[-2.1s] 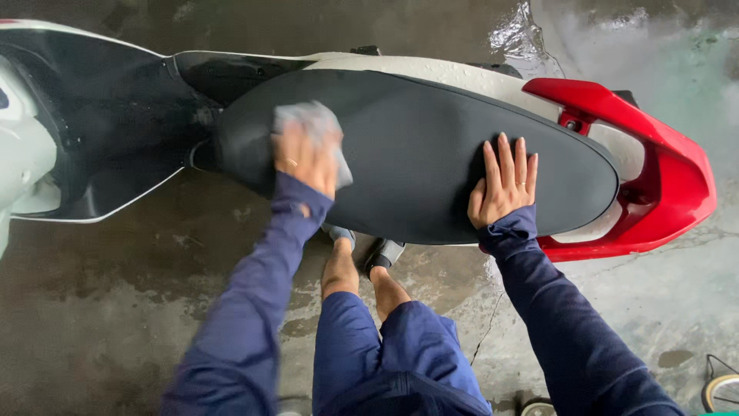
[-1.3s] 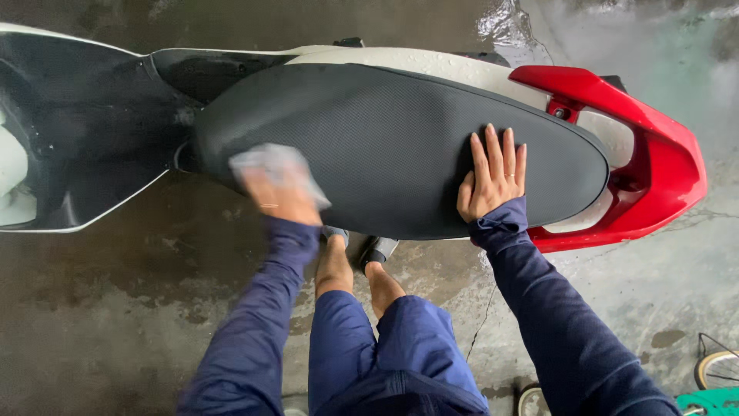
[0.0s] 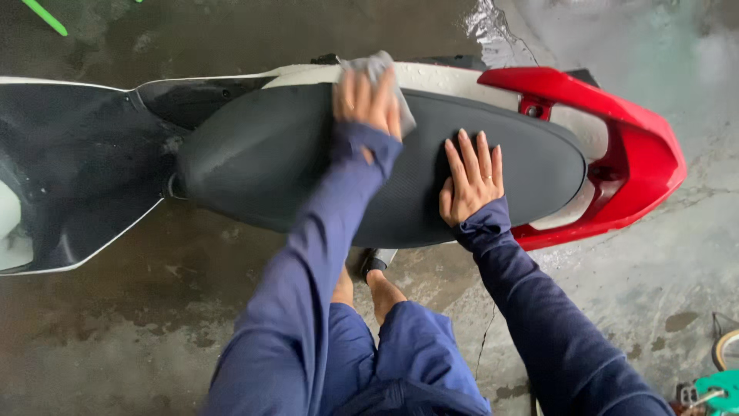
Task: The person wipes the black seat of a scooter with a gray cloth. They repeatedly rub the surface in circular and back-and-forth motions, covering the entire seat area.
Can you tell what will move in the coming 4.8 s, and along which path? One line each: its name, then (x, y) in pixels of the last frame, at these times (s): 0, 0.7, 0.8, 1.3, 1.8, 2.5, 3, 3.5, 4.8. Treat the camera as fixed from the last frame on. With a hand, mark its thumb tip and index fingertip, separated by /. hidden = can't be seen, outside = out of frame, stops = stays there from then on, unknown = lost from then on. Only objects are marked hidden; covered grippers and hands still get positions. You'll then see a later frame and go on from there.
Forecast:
gray cloth: (373, 92) (353, 124) (331, 104) (340, 134) (287, 122) (264, 186) (380, 172) (430, 182) (447, 110)
left hand: (395, 106)/(395, 77) (369, 131)/(370, 100) (351, 117)/(345, 86) (357, 144)/(356, 112) (313, 130)/(302, 103) (276, 189)/(268, 167) (409, 192)/(400, 160) (370, 199)/(371, 167) (364, 203)/(364, 166)
right hand: (449, 181)/(445, 140) (449, 183)/(445, 142) (448, 180)/(444, 140) (449, 179)/(445, 138) (450, 177)/(446, 137) (448, 178)/(445, 139) (451, 178)/(452, 139) (413, 190)/(415, 164) (413, 121)/(416, 87)

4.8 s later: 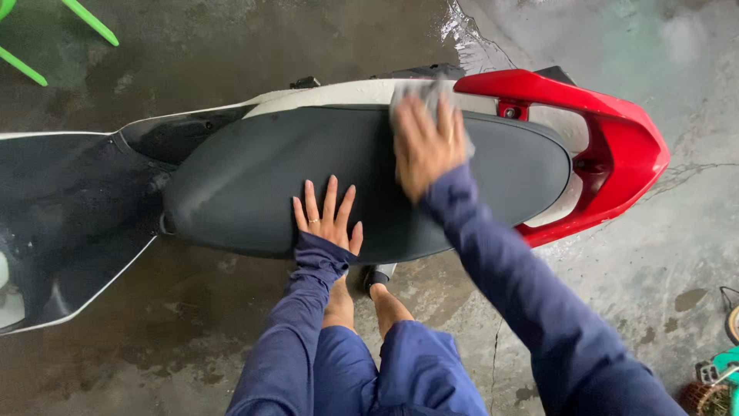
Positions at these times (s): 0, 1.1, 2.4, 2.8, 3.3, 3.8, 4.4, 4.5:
gray cloth: (430, 121) (530, 129) (424, 211) (401, 211) (380, 108) (390, 147) (420, 149) (448, 111)
right hand: (397, 136)/(396, 103) (492, 146)/(497, 115) (404, 234)/(393, 209) (383, 225)/(365, 202) (364, 136)/(342, 103) (376, 160)/(358, 135) (405, 166)/(395, 136) (423, 135)/(415, 104)

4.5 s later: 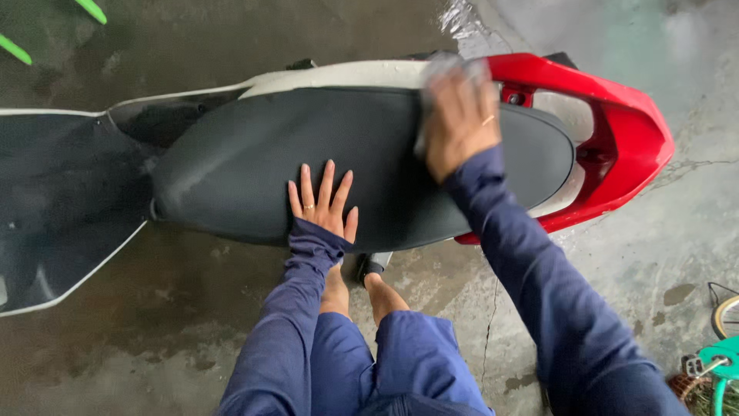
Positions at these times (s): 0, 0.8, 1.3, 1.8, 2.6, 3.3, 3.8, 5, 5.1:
gray cloth: (454, 97) (470, 124) (479, 151) (538, 172) (444, 193) (396, 117) (389, 132) (459, 134) (503, 101)
right hand: (427, 122)/(419, 89) (430, 142)/(442, 101) (457, 158)/(460, 125) (511, 173)/(529, 141) (424, 217)/(419, 191) (366, 138)/(352, 107) (380, 147)/(359, 119) (442, 142)/(438, 110) (465, 113)/(463, 81)

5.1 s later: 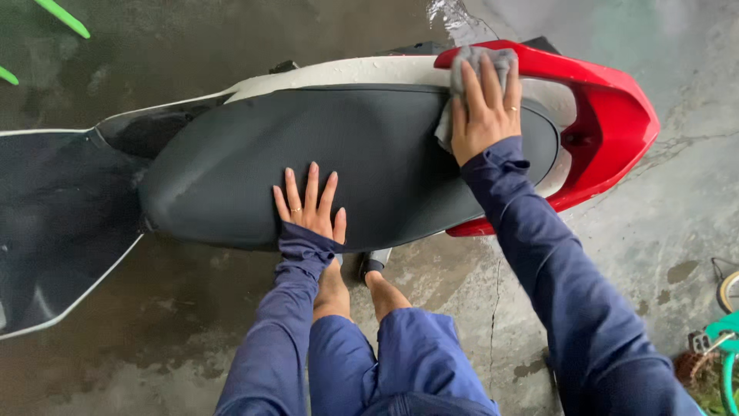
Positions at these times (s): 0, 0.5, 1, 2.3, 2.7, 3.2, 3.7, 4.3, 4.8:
gray cloth: (479, 90) (489, 147) (502, 190) (362, 141) (370, 113) (398, 125) (459, 97) (494, 113) (545, 149)
right hand: (443, 106)/(438, 74) (478, 163)/(474, 126) (504, 193)/(509, 167) (361, 158)/(327, 120) (358, 127)/(344, 103) (382, 134)/(369, 104) (434, 121)/(439, 84) (469, 139)/(476, 105) (515, 169)/(521, 142)

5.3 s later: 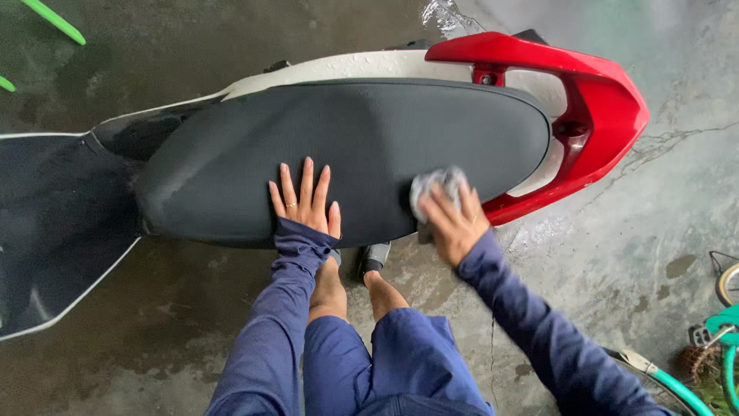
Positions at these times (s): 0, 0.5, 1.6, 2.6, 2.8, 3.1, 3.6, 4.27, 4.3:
gray cloth: (440, 200) (383, 184) (445, 105) (512, 162) (389, 188) (348, 164) (339, 137) (315, 117) (304, 110)
left hand: (334, 203)/(328, 167) (334, 204)/(328, 167) (335, 204)/(329, 168) (338, 200)/(331, 164) (347, 202)/(338, 171) (382, 166)/(353, 136) (370, 144)/(365, 111) (338, 132)/(344, 105) (327, 124)/(326, 96)
right hand: (440, 217)/(426, 193) (370, 200)/(357, 176) (430, 134)/(422, 102) (484, 181)/(490, 149) (389, 212)/(370, 187) (412, 160)/(406, 128) (418, 161)/(419, 124) stops

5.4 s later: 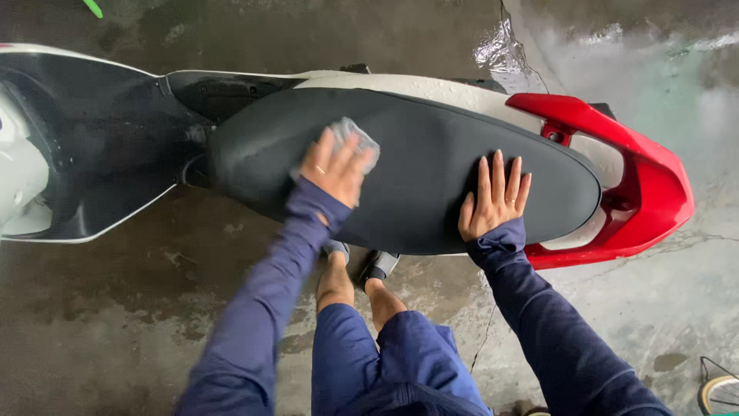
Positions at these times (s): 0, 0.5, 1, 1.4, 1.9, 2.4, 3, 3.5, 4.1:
gray cloth: (342, 156) (244, 156) (282, 187) (370, 213) (418, 173) (403, 108) (388, 109) (362, 114) (307, 120)
left hand: (353, 157)/(362, 138) (265, 165)/(250, 141) (313, 200)/(306, 177) (378, 222)/(376, 204) (435, 191)/(444, 167) (425, 128)/(428, 95) (411, 123)/(415, 93) (394, 121)/(398, 92) (340, 130)/(340, 104)

